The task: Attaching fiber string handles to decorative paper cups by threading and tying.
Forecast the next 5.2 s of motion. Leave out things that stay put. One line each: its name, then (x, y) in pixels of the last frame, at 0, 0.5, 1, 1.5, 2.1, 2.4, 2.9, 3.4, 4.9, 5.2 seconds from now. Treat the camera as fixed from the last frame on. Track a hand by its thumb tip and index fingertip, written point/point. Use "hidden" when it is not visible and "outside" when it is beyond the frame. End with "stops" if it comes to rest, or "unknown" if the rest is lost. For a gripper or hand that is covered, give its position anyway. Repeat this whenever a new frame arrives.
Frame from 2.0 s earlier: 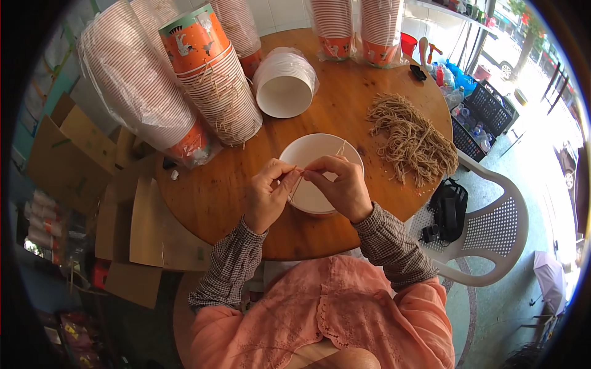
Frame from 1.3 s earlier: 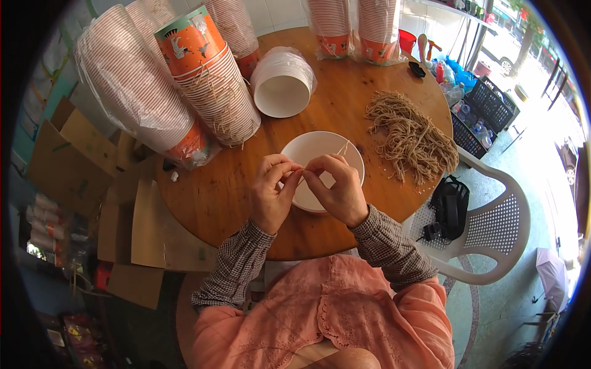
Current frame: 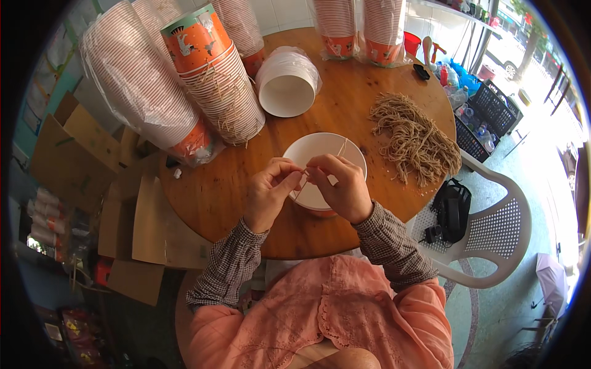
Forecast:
orange printed paper cup: (324, 173) (318, 180) (315, 184) (311, 195) (319, 171) (311, 154) (282, 79) (186, 26) (191, 40) (191, 40)
tan fiber string: (306, 175) (306, 176) (305, 182) (315, 192) (329, 178) (314, 161) (240, 92) (192, 52) (200, 68) (200, 68)
orange printed paper cup: (287, 95) (287, 95) (287, 95) (287, 95) (287, 95) (287, 95) (287, 95) (287, 95) (290, 95) (285, 112)
left hand: (299, 174)/(303, 173) (296, 186)/(293, 183) (293, 198)/(290, 195) (313, 201)/(308, 202) (302, 203)/(299, 198) (290, 177)/(288, 168) (232, 67)/(231, 65) (167, 58)/(170, 58) (281, 115)/(274, 113) (271, 125)/(265, 122)
right hand: (315, 172)/(314, 165) (321, 170)/(321, 165) (316, 174)/(317, 172) (319, 163)/(320, 154) (369, 141)/(369, 146) (332, 215)/(327, 189) (344, 206)/(341, 188) (346, 201)/(345, 187) (317, 97)/(321, 94) (317, 120)/(318, 104)

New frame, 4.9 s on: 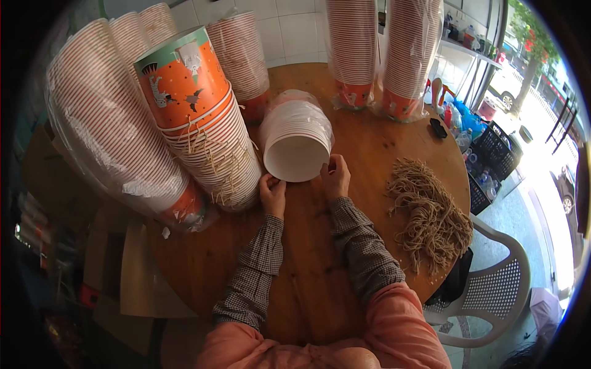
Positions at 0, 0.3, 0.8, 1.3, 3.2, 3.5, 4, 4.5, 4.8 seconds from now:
orange printed paper cup: (296, 157) (290, 181) (290, 198) (302, 209) (306, 214) (306, 212) (307, 213) (307, 214) (312, 206)
tan fiber string: hidden hidden hidden (387, 209) (368, 244) (365, 241) (363, 241) (364, 241) (361, 233)
left hand: (284, 179)/(275, 173) (271, 190)/(265, 183) (261, 213)/(258, 205) (273, 218)/(267, 211) (311, 249)/(308, 244) (315, 246)/(310, 238) (314, 247)/(310, 239) (316, 250)/(316, 243) (308, 243)/(306, 242)
right hand: (327, 162)/(331, 159) (327, 196)/(330, 177) (402, 202)/(399, 199) (397, 199)/(396, 197) (324, 247)/(324, 245) (326, 242)/(327, 239) (323, 246)/(326, 241) (321, 246)/(325, 241) (331, 239)/(331, 231)

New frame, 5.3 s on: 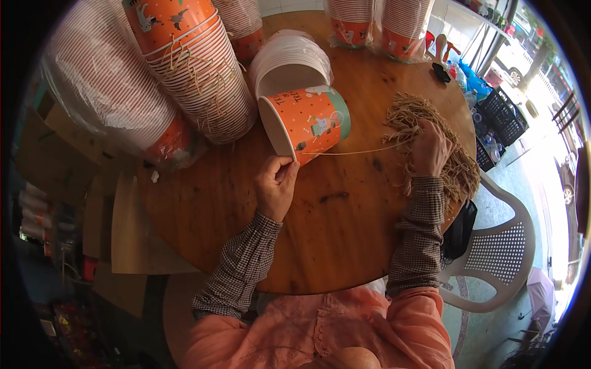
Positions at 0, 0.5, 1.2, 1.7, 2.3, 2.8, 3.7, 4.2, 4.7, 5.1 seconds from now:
orange printed paper cup: (304, 123) (301, 120) (276, 128) (278, 127) (284, 127) (282, 123) (281, 127) stops
tan fiber string: (358, 152) (359, 148) (364, 151) (353, 157) (360, 160) (344, 150) (311, 181) (315, 179) (306, 178) (309, 183)
left hand: (298, 162)/(294, 162) (288, 157)/(282, 157) (295, 158)/(293, 153) (293, 157)/(295, 150) (309, 169)/(309, 160) (283, 152)/(287, 154) (291, 156)/(299, 156) (301, 162)/(303, 157) (293, 160)/(293, 156) (305, 167)/(304, 157)
right hand: (425, 130)/(424, 120) (321, 160)/(321, 150) (333, 155)/(332, 147) (318, 175)/(308, 168) (317, 171)/(312, 163) (425, 135)/(427, 127) (308, 164)/(309, 156) (325, 154)/(330, 155) (304, 171)/(307, 163) (305, 162)/(310, 160)

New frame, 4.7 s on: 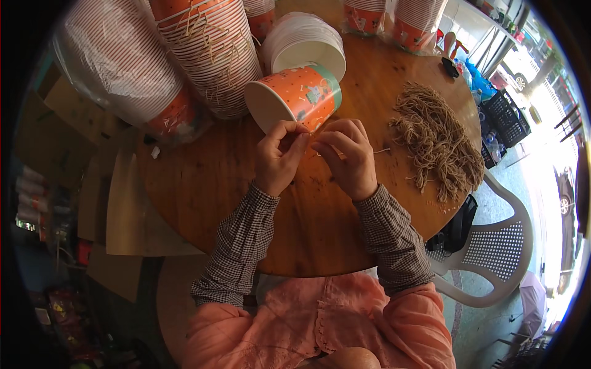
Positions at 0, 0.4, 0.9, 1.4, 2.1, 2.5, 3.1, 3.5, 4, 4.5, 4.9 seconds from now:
tan fiber string: (319, 153) (322, 159) (326, 158) (320, 158) (315, 151) (315, 149) (315, 142) (321, 167) (321, 166) (311, 143) (303, 150)
left hand: (306, 134)/(306, 130) (319, 142)/(318, 132) (309, 134)/(311, 130) (305, 130)/(304, 125) (307, 135)/(307, 130) (308, 138)/(310, 136) (303, 134)/(311, 131) (311, 140)/(315, 135) (308, 135)/(307, 130) (291, 125)/(293, 125) (284, 123)/(285, 122)
right hand: (318, 145)/(322, 137) (318, 136)/(323, 135) (329, 129)/(329, 127) (318, 141)/(324, 135) (319, 143)/(323, 137) (322, 140)/(325, 133) (315, 142)/(318, 130) (324, 137)/(324, 130) (323, 136)/(322, 135) (319, 143)/(318, 145) (310, 153)/(309, 156)

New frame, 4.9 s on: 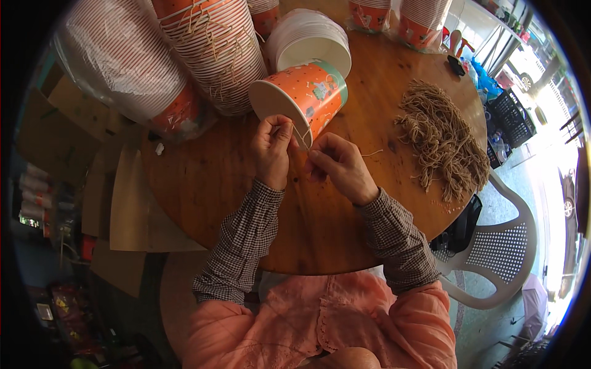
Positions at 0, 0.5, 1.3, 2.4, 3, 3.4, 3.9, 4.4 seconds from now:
orange printed paper cup: (299, 99) (298, 96) (317, 99) (345, 105) (356, 112) (363, 115) (374, 118) (390, 122)
tan fiber string: (307, 148) (311, 139) (316, 179) (328, 145) (322, 149) (310, 134) (319, 141) (323, 139)
left hand: (289, 120)/(290, 119) (304, 129)/(313, 138) (319, 142)/(318, 152) (321, 141)/(337, 151) (322, 146)/(323, 151) (315, 138)/(316, 150) (303, 124)/(317, 157) (315, 137)/(313, 143)
right hand: (315, 150)/(314, 153) (318, 145)/(318, 143) (285, 223)/(272, 216) (346, 127)/(343, 125) (335, 135)/(333, 127) (322, 146)/(320, 143) (333, 138)/(334, 135) (329, 145)/(332, 140)

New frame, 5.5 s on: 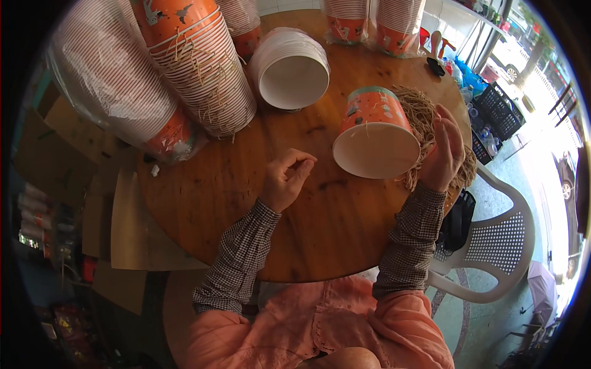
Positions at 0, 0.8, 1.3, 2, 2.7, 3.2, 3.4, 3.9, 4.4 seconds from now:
orange printed paper cup: (376, 132) (278, 123) (300, 119) (296, 118) (299, 117) (313, 117) (324, 116) (325, 125) (318, 122)
tan fiber string: (323, 155) (309, 147) (303, 160) (304, 159) (304, 154) (308, 156) (309, 160) (319, 150) (307, 159)
left hand: (310, 160)/(312, 160) (308, 151)/(292, 129) (298, 156)/(301, 143) (301, 156)/(304, 141) (293, 151)/(297, 143) (294, 152)/(296, 146) (297, 158)/(298, 153) (300, 163)/(299, 155) (301, 154)/(296, 146)
right hand: (434, 123)/(433, 115) (320, 151)/(317, 150) (314, 157)/(318, 154) (316, 157)/(320, 155) (323, 147)/(324, 142) (327, 144)/(324, 140) (323, 145)/(320, 145) (325, 149)/(324, 149) (329, 140)/(328, 142)

